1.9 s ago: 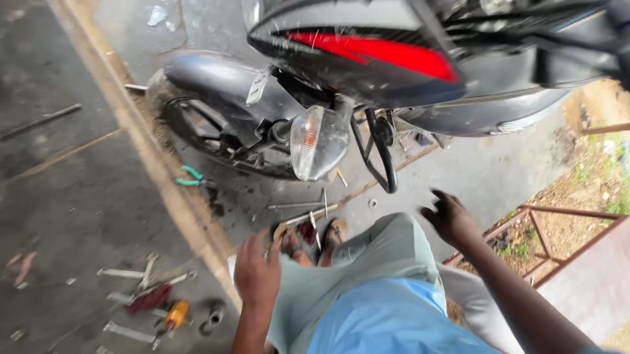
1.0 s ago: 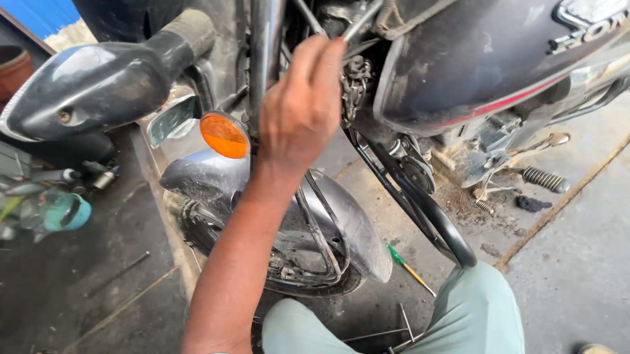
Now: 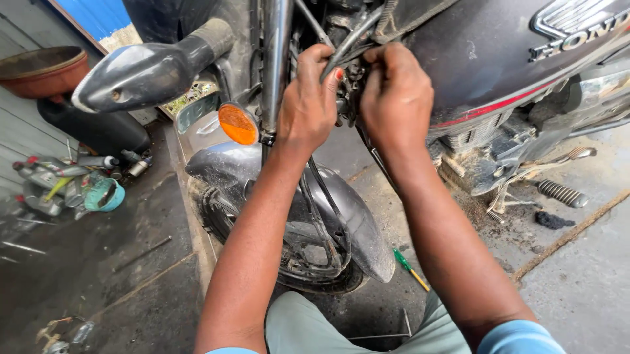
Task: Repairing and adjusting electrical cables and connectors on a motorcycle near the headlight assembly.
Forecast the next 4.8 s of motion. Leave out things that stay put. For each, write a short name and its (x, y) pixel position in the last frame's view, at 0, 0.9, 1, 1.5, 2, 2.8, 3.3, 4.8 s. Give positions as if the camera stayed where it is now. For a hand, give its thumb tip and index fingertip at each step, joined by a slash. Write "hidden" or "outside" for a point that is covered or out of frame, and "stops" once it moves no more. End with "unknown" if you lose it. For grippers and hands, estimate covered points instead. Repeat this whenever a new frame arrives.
black sleeved electrical cable: (351, 40) (316, 55) (324, 51) (323, 54) (319, 54) (321, 48) (316, 51) (294, 58)
left hand: (335, 70)/(326, 51) (316, 64)/(307, 33) (322, 61)/(316, 30) (327, 68)/(321, 47) (336, 86)/(298, 40) (316, 77)/(308, 74) (312, 72)/(297, 55) (298, 94)/(290, 84)
right hand: (379, 60)/(376, 59) (348, 32)/(355, 30) (355, 68)/(347, 60) (361, 62)/(360, 58) (345, 79)/(350, 65) (342, 80)/(352, 62) (319, 56)/(348, 57) (313, 80)/(326, 74)

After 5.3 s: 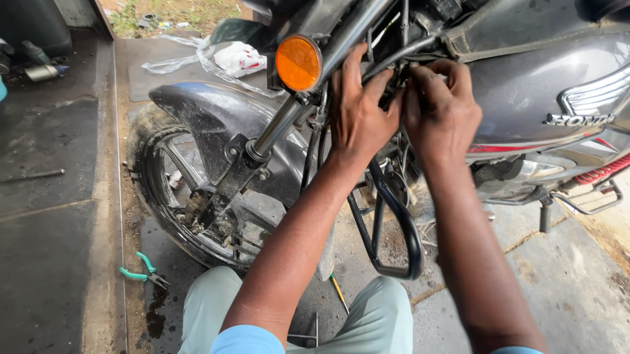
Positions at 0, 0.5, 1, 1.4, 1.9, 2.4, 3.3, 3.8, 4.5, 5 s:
left hand: (401, 90)/(386, 72) (397, 91)/(392, 65) (398, 98)/(389, 83) (392, 89)/(378, 75) (389, 93)/(382, 84) (390, 100)/(386, 87) (401, 94)/(392, 89) (400, 98)/(391, 96) (393, 92)/(389, 84) (398, 89)/(388, 80)
right hand: (411, 78)/(416, 66) (408, 73)/(418, 70) (408, 88)/(408, 68) (409, 95)/(397, 76) (409, 84)/(407, 65) (410, 110)/(396, 72) (408, 102)/(414, 110) (416, 98)/(434, 80) (412, 83)/(422, 71) (478, 55)/(482, 69)

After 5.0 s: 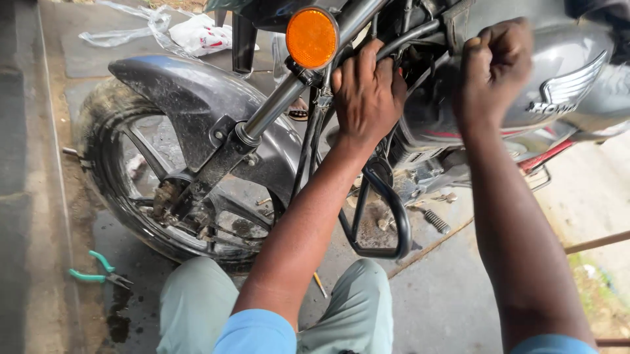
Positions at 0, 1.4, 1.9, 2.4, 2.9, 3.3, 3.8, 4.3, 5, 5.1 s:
black sleeved electrical cable: (406, 38) (423, 38) (439, 32) (434, 34) (436, 35) (441, 31) (432, 37) (421, 40) (424, 34) (429, 35)
left hand: (398, 71)/(389, 62) (420, 54)/(413, 49) (396, 51)/(402, 51) (423, 54)/(419, 44) (433, 53)/(439, 39) (427, 53)/(421, 50) (422, 60)/(418, 51) (420, 59)/(421, 49) (431, 59)/(435, 38) (429, 58)/(428, 42)
right hand: (477, 40)/(479, 55) (449, 71)/(449, 59) (448, 70)/(446, 65) (439, 61)/(439, 58) (437, 58)/(462, 36) (446, 62)/(469, 31) (442, 64)/(465, 32) (443, 41)/(445, 37) (454, 54)/(466, 48) (452, 62)/(462, 57)

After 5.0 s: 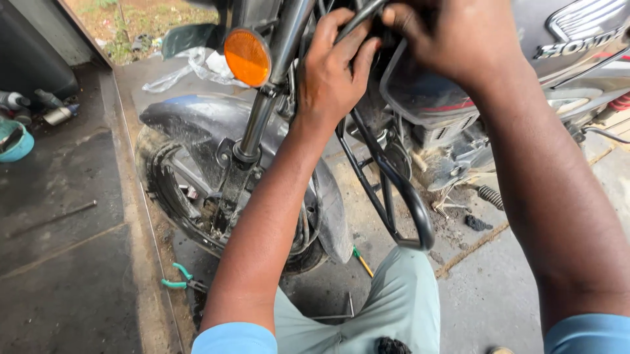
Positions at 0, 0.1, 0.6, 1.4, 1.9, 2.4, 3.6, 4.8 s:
black sleeved electrical cable: (359, 18) (367, 16) (357, 29) (365, 21) (377, 19) (378, 10) (365, 18) (349, 22)
left hand: (373, 42)/(370, 19) (374, 40)/(369, 23) (359, 47)/(360, 41) (355, 40)/(368, 25) (365, 38)/(359, 28) (355, 40)/(348, 39) (338, 44)/(347, 40) (346, 40)/(329, 37)
right hand: (401, 28)/(416, 17) (400, 38)/(413, 27) (381, 40)/(375, 34) (374, 30)/outside (369, 54)/outside (372, 58)/outside (374, 33)/outside (435, 16)/(431, 4)

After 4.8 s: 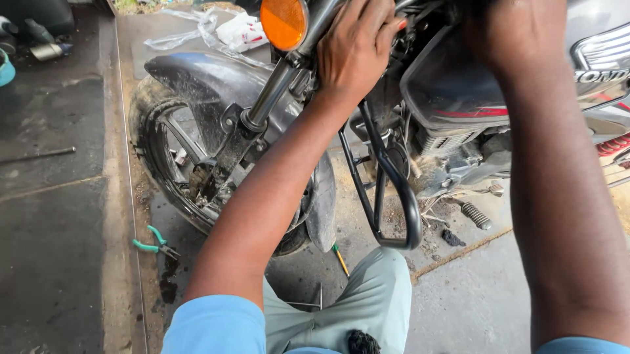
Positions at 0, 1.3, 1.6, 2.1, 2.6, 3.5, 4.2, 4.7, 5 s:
black sleeved electrical cable: (406, 5) (382, 13) (383, 15) (395, 17) (404, 6) outside outside (406, 7) (413, 1)
left hand: (400, 22)/(386, 15) (384, 28)/(389, 9) (387, 33)/(393, 15) (397, 41)/(405, 26) (395, 36)/(408, 17) (421, 20)/outside (417, 23)/(414, 21) (404, 39)/(415, 17) (395, 33)/(410, 19)
right hand: (491, 16)/(490, 3) (435, 24)/(415, 12) (428, 37)/(427, 17) (427, 41)/(426, 18) (437, 24)/(449, 11) (422, 26)/(435, 15) (443, 33)/(437, 17) (428, 19)/(436, 7) (441, 41)/(416, 15)

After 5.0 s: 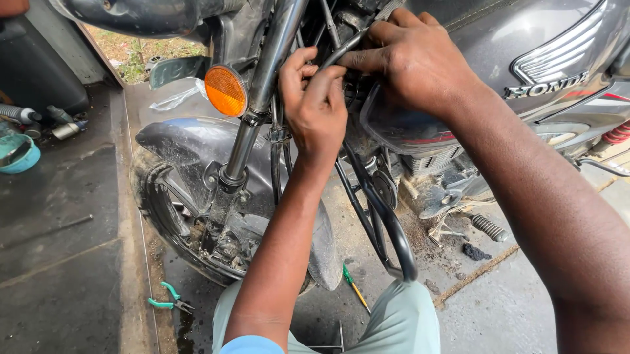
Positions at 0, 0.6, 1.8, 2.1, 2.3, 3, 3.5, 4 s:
black sleeved electrical cable: (343, 49) (342, 50) (339, 58) (330, 66) (326, 64) (326, 66) (326, 67) hidden
left hand: (333, 80)/(342, 67) (337, 76)/(348, 58) (351, 66)/(348, 65) (338, 84)/(348, 61) (340, 75)/(343, 58) (336, 76)/(330, 55) (342, 78)/(337, 66) (340, 74)/(340, 58)
right hand: (381, 79)/(350, 61) (370, 67)/(374, 56) unknown

